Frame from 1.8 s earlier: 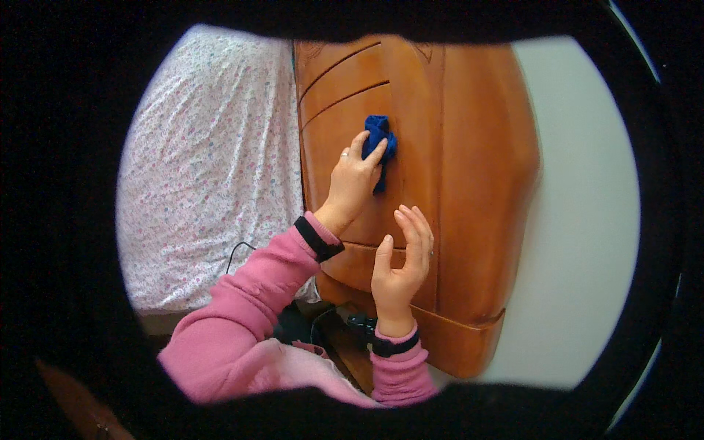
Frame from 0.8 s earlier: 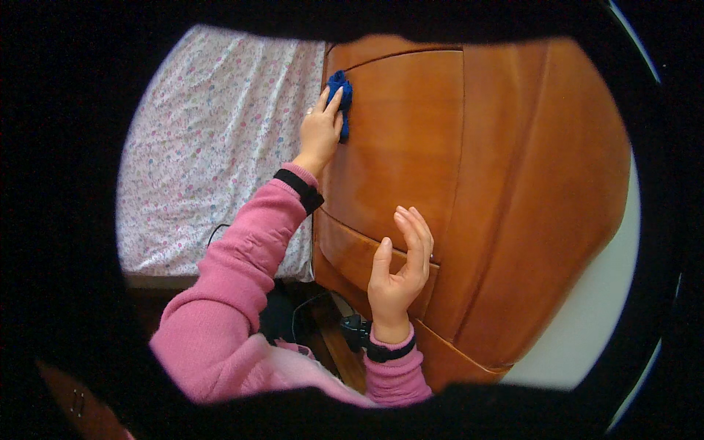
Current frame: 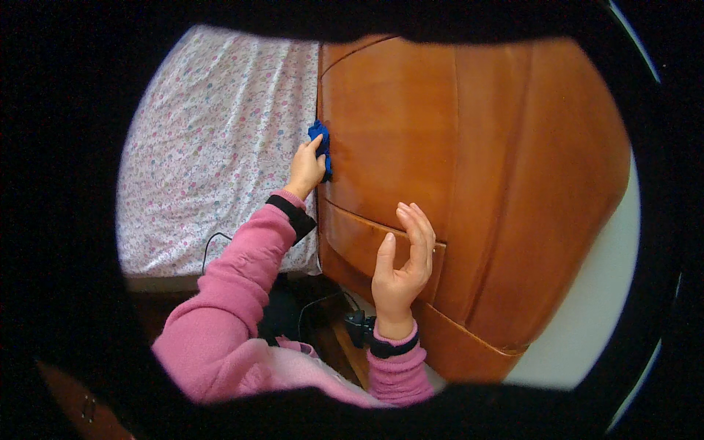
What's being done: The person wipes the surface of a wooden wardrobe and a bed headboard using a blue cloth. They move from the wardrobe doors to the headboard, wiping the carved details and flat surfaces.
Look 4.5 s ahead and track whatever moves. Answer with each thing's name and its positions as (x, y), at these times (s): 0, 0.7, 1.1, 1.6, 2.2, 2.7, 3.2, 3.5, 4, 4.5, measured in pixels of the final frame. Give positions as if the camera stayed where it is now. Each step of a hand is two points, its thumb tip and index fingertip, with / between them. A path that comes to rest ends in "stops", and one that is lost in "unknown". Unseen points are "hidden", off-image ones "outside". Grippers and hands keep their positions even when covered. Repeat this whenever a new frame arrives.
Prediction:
blue cloth: (321, 147) (384, 135) (414, 150) (435, 189) (400, 229) (346, 235) (332, 251) (348, 259) (391, 291) (428, 351)
left hand: (323, 155)/(320, 134) (385, 156)/(388, 124) (414, 176)/(422, 142) (426, 221)/(441, 190) (392, 253)/(407, 231) (344, 249)/(347, 227) (333, 258)/(330, 238) (349, 264)/(343, 239) (387, 302)/(393, 275) (407, 354)/(439, 347)
right hand: (391, 236)/(397, 211) (398, 278)/(408, 256) (408, 315)/(422, 297) (403, 341)/(418, 329) (382, 368)/(396, 359) (361, 364)/(373, 356) (356, 357)/(368, 349) (359, 360)/(371, 352) (368, 373)/(382, 367) (374, 388)/(389, 385)

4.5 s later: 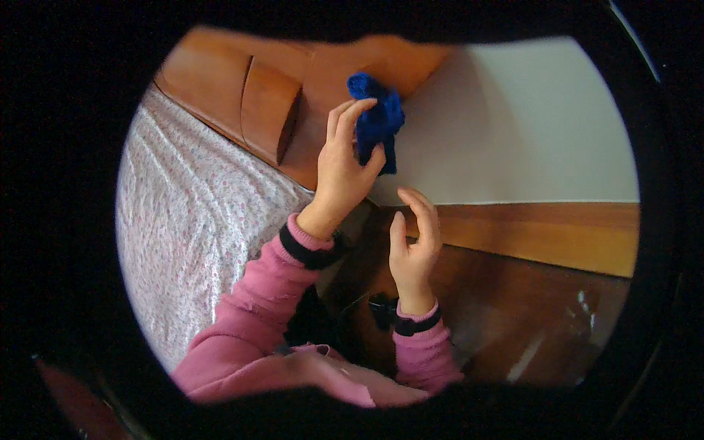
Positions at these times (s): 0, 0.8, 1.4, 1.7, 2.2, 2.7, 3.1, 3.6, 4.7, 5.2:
blue cloth: (378, 119) (338, 241) (357, 258) (361, 271) (379, 277) (439, 316) (506, 316) (550, 327) (512, 261) (491, 264)
left hand: (377, 147)/(369, 102) (305, 257)/(310, 233) (294, 262)/(287, 240) (319, 277)/(324, 264) (369, 289)/(379, 266) (426, 332)/(451, 310) (496, 328)/(518, 299) (533, 341)/(558, 329) (504, 273)/(517, 259) (487, 268)/(496, 253)
right hand: (401, 213)/(402, 191) (333, 244)/(350, 220) (353, 258)/(370, 243) (355, 274)/(375, 261) (372, 282)/(389, 273) (447, 319)/(447, 313) (491, 352)/(512, 343) (508, 377)/(524, 367) (506, 346)/(516, 336) (505, 335)/(514, 324)

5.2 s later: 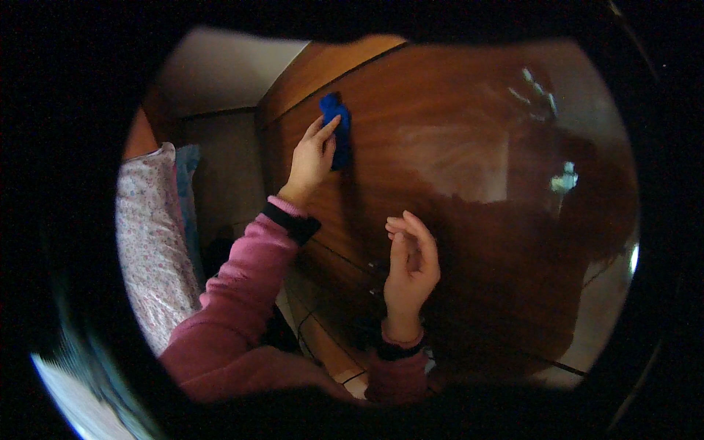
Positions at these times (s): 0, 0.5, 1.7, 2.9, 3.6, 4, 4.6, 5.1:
blue cloth: (338, 129) (358, 132) (533, 232) (517, 288) (525, 140) (554, 92) (462, 71) (398, 83)
left hand: (335, 138)/(335, 111) (357, 144)/(347, 112) (519, 247)/(542, 211) (493, 295)/(526, 274) (442, 163)/(465, 128) (398, 152)/(408, 119) (345, 186)/(347, 162) (335, 203)/(333, 183)
right hand: (397, 236)/(402, 213) (416, 249)/(420, 230) (477, 333)/(490, 323) (506, 299)/(537, 283) (524, 140)/(548, 114) (552, 99)/(563, 76) (460, 88)/(460, 66) (399, 97)/(397, 87)

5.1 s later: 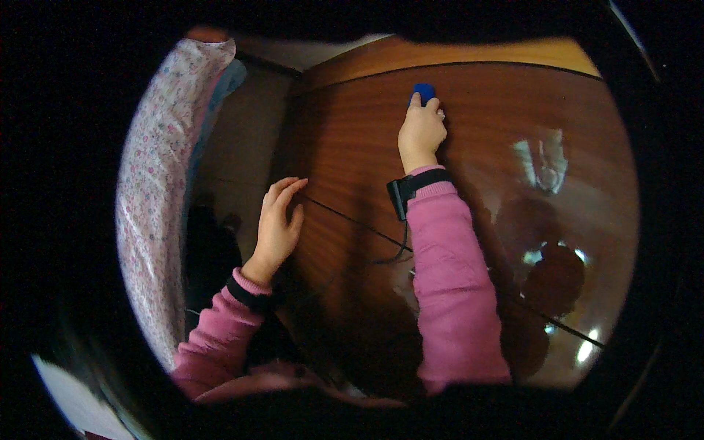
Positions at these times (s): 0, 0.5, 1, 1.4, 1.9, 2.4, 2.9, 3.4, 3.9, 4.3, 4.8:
blue cloth: (422, 96) (362, 103) (323, 137) (322, 125) hidden hidden hidden (111, 250) (136, 245) (146, 262) hidden
left hand: (297, 208)/(304, 182) (276, 212)/(279, 189) (272, 215)/(274, 194) (272, 210)/(273, 192) (263, 210)/(264, 194) (235, 241)/(236, 223) (108, 324)/(104, 307) (75, 362)/(69, 351) (80, 347)/(74, 334) (85, 348)/(79, 336) (93, 361)/(89, 350)
right hand: (418, 112)/(420, 100) (360, 115)/(360, 109) (324, 144)/(324, 146) (325, 128)/(325, 130) (315, 118)/(314, 117) (272, 173)/(274, 171) (172, 225)/(177, 222) (110, 257)/(117, 255) (137, 254)/(142, 251) (148, 272)/(152, 268) (147, 308)/(151, 306)

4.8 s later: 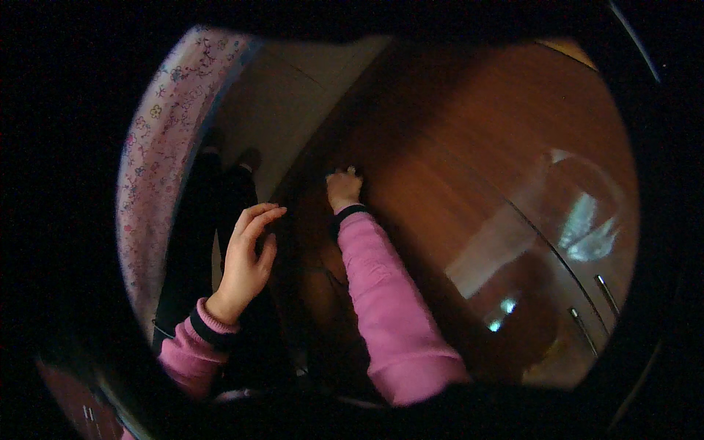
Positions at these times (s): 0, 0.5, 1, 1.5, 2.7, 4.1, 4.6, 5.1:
blue cloth: hidden hidden hidden hidden hidden (64, 244) (90, 209) hidden
left hand: (269, 241)/(282, 214) (228, 253)/(238, 229) (182, 267)/(197, 248) (102, 298)/(107, 287) unknown
right hand: (333, 181)/(333, 181) (329, 143)/(330, 140) (261, 185)/(266, 182) (190, 219)/(196, 219) (26, 141)/(31, 141) (63, 258)/(69, 255) (89, 217)/(96, 212) (125, 201)/(132, 198)

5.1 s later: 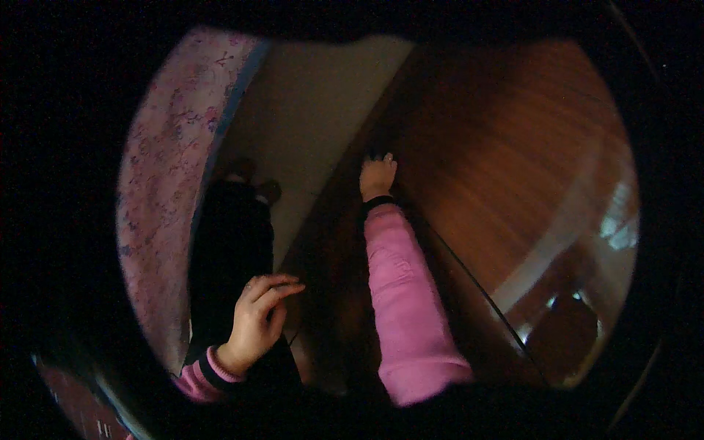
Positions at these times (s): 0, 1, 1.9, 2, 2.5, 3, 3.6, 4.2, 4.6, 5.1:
blue cloth: hidden hidden (387, 197) (381, 210) (387, 198) (506, 122) (539, 108) (499, 157) (594, 160) (655, 207)
left hand: (275, 302)/(297, 290) (302, 294)/(329, 277) (344, 268)/(372, 260) (349, 267)/(376, 259) (354, 258)/(379, 248) (385, 245)/(411, 235) (402, 225)/(430, 214) (459, 245)/(492, 238) (550, 252)/(575, 251) (627, 242)/(639, 246)
right hand: (367, 165)/(368, 164) (328, 220)/(329, 222) (387, 205)/(387, 207) (382, 218)/(381, 219) (393, 198)/(391, 198) (512, 129)/(508, 127) (537, 117)/(535, 110) (506, 163)/(501, 163) (593, 171)/(590, 167) (651, 219)/(653, 207)

